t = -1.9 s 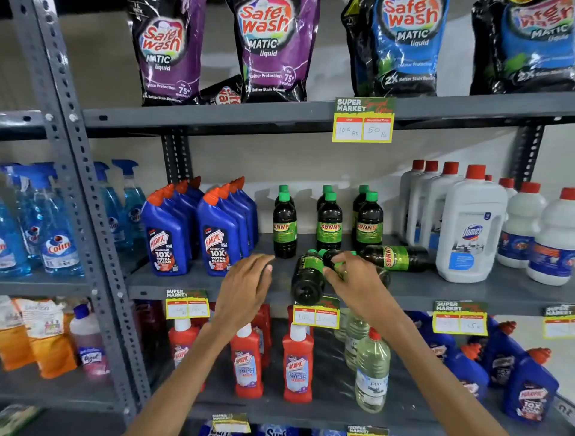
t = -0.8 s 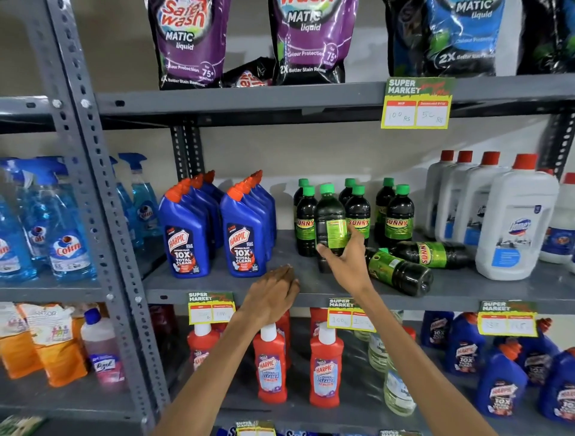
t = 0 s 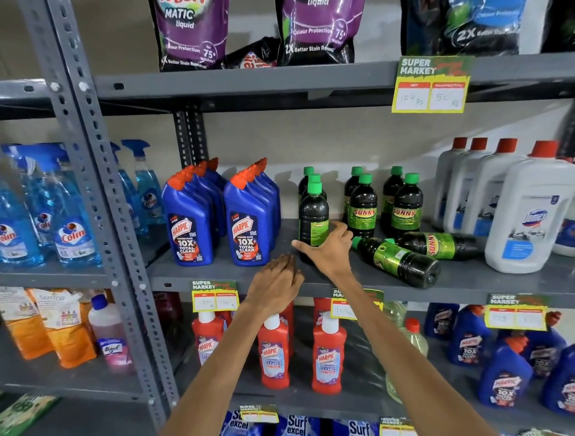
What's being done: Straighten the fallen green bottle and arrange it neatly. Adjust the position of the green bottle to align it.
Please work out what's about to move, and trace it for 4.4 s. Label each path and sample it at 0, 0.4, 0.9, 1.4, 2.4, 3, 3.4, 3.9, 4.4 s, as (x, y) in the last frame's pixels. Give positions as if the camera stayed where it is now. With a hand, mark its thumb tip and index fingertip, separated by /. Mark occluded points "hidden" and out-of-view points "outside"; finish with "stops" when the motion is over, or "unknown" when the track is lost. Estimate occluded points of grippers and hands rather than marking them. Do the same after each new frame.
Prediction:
dark Sunny bottle with green cap: (398, 261) (398, 261) (398, 261) (398, 261) (398, 261) (398, 261) (393, 255) (376, 219) (372, 225)
right hand: (292, 244)/(330, 227) (302, 246)/(326, 227) (297, 249)/(325, 231) (300, 248)/(331, 230) (306, 255)/(319, 240) (355, 258)/(358, 236) (384, 273)/(402, 255) (368, 232)/(372, 217) (362, 229)/(371, 211)

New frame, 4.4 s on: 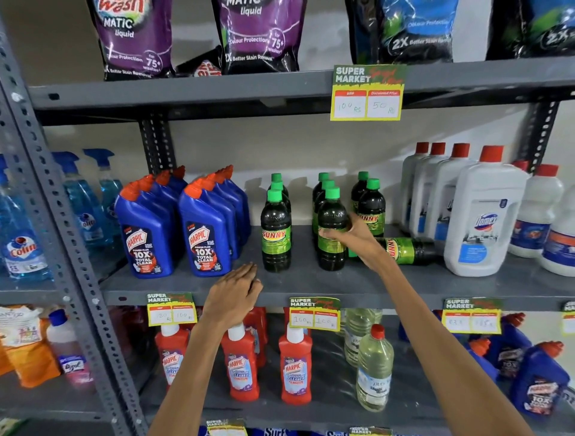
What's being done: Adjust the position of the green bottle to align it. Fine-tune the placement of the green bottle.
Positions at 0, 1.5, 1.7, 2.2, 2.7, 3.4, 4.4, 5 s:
dark Sunny bottle with green cap: (401, 251) (401, 251) (392, 251) (404, 261) (392, 222) (387, 232) stops
left hand: (258, 279)/(256, 262) (258, 278)/(256, 261) (259, 277)/(256, 261) (258, 279)/(257, 263) (260, 278)/(257, 262) (259, 278)/(257, 262) (351, 267)/(329, 253) (352, 270)/(329, 254)
right hand: (319, 236)/(331, 217) (362, 229)/(362, 206) (406, 264)/(386, 240) (400, 278)/(412, 261) (368, 240)/(402, 224) (363, 254)/(402, 232) (377, 267)/(395, 250) (375, 267)/(395, 252)

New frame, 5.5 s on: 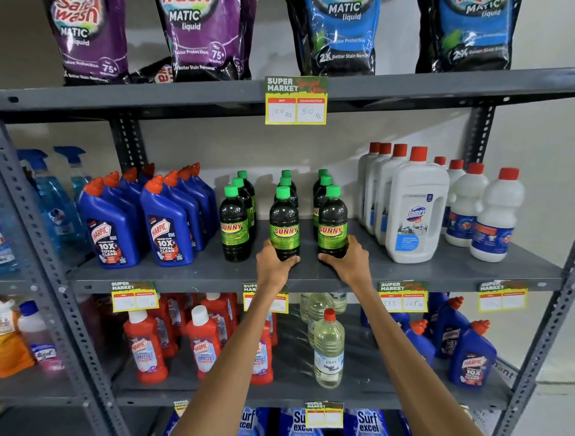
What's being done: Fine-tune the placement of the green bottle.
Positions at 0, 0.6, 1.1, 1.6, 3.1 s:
left hand: (299, 258)/(281, 243) (300, 258)/(281, 244) (301, 265)/(266, 240) (247, 258)/(222, 244) (244, 262)/(229, 249)
right hand: (319, 255)/(339, 241) (318, 254)/(341, 242) (324, 255)/(356, 235) (272, 260)/(296, 245) (271, 261)/(293, 244)

